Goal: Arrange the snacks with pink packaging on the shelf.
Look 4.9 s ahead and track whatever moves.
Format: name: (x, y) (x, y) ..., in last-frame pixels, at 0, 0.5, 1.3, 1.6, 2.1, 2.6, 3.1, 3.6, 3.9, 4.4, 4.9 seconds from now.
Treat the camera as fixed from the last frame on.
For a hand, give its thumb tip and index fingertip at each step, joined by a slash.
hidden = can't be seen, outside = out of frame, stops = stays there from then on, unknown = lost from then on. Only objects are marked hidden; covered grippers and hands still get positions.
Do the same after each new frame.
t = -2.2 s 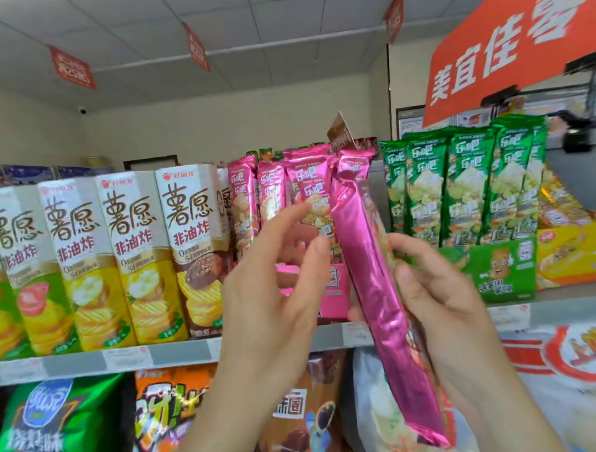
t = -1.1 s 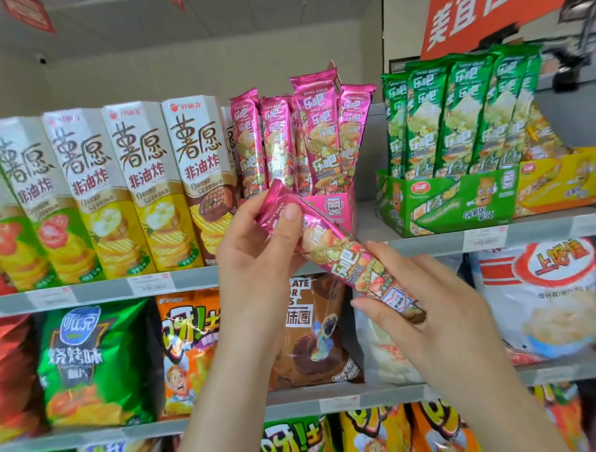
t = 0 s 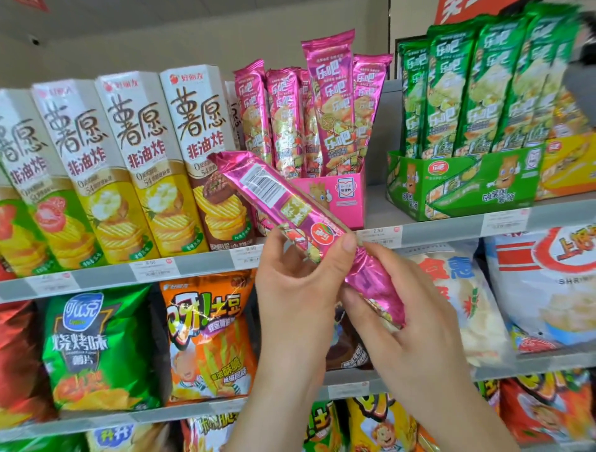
pink snack packet: (315, 233) (312, 223) (304, 231) (317, 225) (368, 200) outside (352, 106) (350, 128) (350, 128) hidden hidden
pink snack packet: (366, 121) (366, 121) (366, 121) (366, 121) (366, 121) (366, 121) (366, 121) (366, 121) (360, 117) (384, 47) (464, 170)
left hand: (354, 240)/(329, 219) (370, 246)/(348, 233) (286, 202)/(293, 190) (287, 198)/(294, 180) (376, 173)/(364, 153) (363, 73)/(327, 19) (348, 74)/(339, 52) (354, 81)/(356, 36) (351, 80)/(350, 48) (343, 72)/(338, 38) (362, 20)/(363, 14)
right hand: (346, 292)/(353, 244) (345, 290)/(350, 243) (358, 315)/(359, 267) (375, 314)/(369, 269) (390, 356)/(382, 298) (416, 60)/(471, 2) (346, 120)/(345, 128) (368, 121)/(366, 112) (358, 104)/(383, 74) (388, 12)/outside (459, 103)/(448, 54)

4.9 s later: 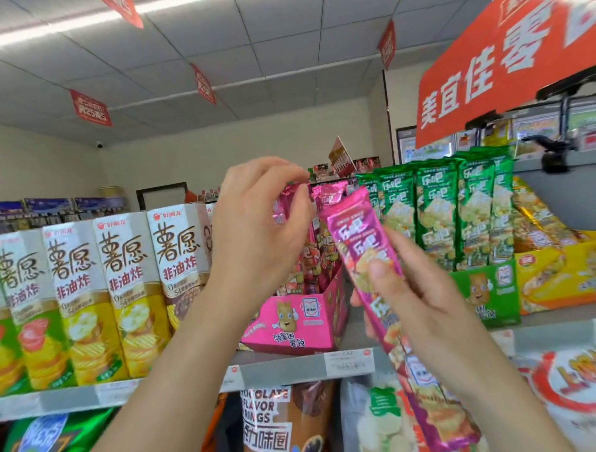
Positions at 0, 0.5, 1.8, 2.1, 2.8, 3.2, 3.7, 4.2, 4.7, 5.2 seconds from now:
pink snack packet: (396, 322) (399, 373) (468, 435) (457, 418) (420, 428) (438, 414) (432, 407) (423, 400) (439, 404) (419, 319)
left hand: (299, 181)/(304, 173) (345, 250)/(357, 254) (460, 378)/(438, 344) (531, 436)/(445, 359) (449, 436)/(452, 422) outside/(489, 423) outside/(485, 422) outside/(471, 415) outside/(460, 410) (440, 389)/(416, 330)
right hand: (376, 263)/(360, 222) (378, 328)/(353, 285) unknown

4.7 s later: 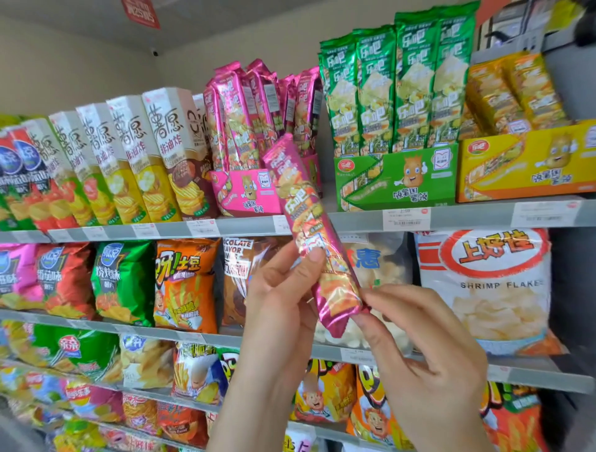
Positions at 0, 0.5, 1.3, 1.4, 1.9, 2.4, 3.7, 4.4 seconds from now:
pink snack packet: (314, 235) (304, 172) (271, 19) (276, 50) (287, 125) (284, 130) hidden hidden
pink snack packet: (306, 123) (306, 123) (306, 123) (306, 123) (306, 123) (296, 111) (284, 124) (313, 215)
left hand: (326, 254)/(332, 243) (312, 223)/(311, 186) (281, 109)/(250, 56) (276, 110)/(249, 61) (270, 103)/(245, 74) (271, 83)/(286, 64) (241, 23)/(250, 50) (276, 121)/(283, 125)
right hand: (363, 308)/(364, 287) (305, 228)/(318, 174) (272, 54)/outside (274, 74)/outside (282, 144)/(298, 67) (293, 116)/(293, 79) (282, 72)/(268, 59) (324, 218)/(307, 187)

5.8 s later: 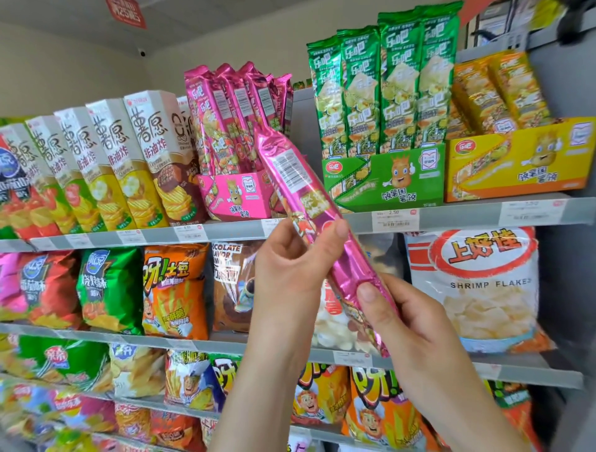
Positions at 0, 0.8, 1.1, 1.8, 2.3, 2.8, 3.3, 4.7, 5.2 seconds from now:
pink snack packet: (321, 238) (298, 209) (305, 208) (277, 198) (277, 225) (284, 209) (269, 12) (217, 127) (250, 125)
left hand: (350, 228)/(337, 225) (324, 221)/(303, 203) (349, 253)/(344, 231) (316, 259)/(321, 234) (281, 229)/(295, 220) (283, 231)/(272, 176) (211, 85)/(211, 58) (233, 128)/(187, 64) (262, 138)/(249, 121)
right hand: (367, 292)/(337, 275) (345, 314)/(337, 283) (333, 297)/(339, 275) (335, 302)/(341, 284) (311, 318)/(340, 270) (281, 192)/(320, 101) outside (227, 28)/(246, 19) (232, 42)/(259, 8)

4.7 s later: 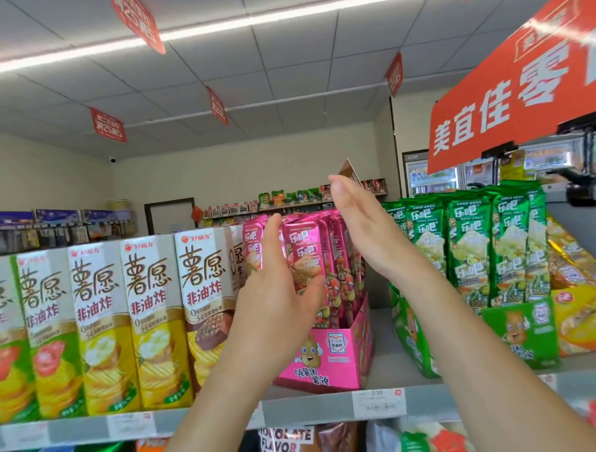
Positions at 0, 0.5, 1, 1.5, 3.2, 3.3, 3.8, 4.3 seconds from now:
pink snack packet: (309, 275) (340, 270) hidden hidden hidden hidden hidden hidden
pink snack packet: hidden hidden (301, 238) (302, 284) (339, 371) (344, 377) (355, 432) outside
left hand: (321, 273)/(280, 208) (359, 287)/(331, 263) (335, 269)/(335, 267) (314, 253)/(306, 230) (357, 342)/(345, 318) (374, 364)/(354, 335) (351, 403)/(343, 389) outside
right hand: (336, 182)/(329, 170) (352, 197)/(357, 166) (332, 234)/(345, 205) (334, 237)/(324, 195) (392, 416)/(377, 366) (354, 440)/(333, 385) outside outside

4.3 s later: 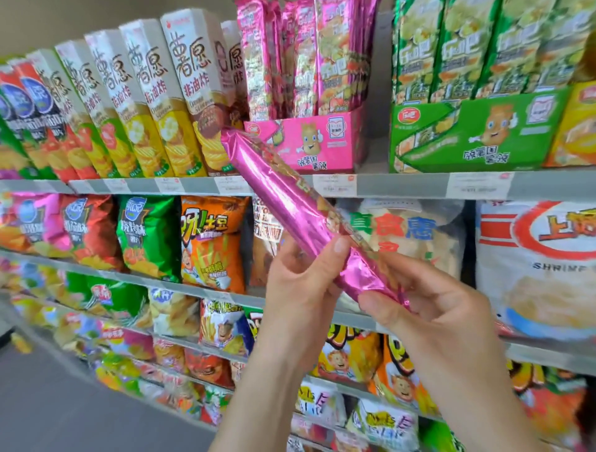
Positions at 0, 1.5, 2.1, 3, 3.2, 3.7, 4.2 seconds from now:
pink snack packet: (312, 219) (197, 171) (205, 162) outside outside (297, 74) (299, 66)
left hand: (355, 235)/(347, 224) (209, 161)/(210, 147) (204, 161)/(206, 143) outside outside (309, 35)/outside (300, 9)/(307, 0)
right hand: (361, 306)/(369, 253) (210, 213)/(229, 177) (231, 219)/(247, 180) (246, 119)/(285, 69) (295, 69)/outside outside (279, 21)/outside

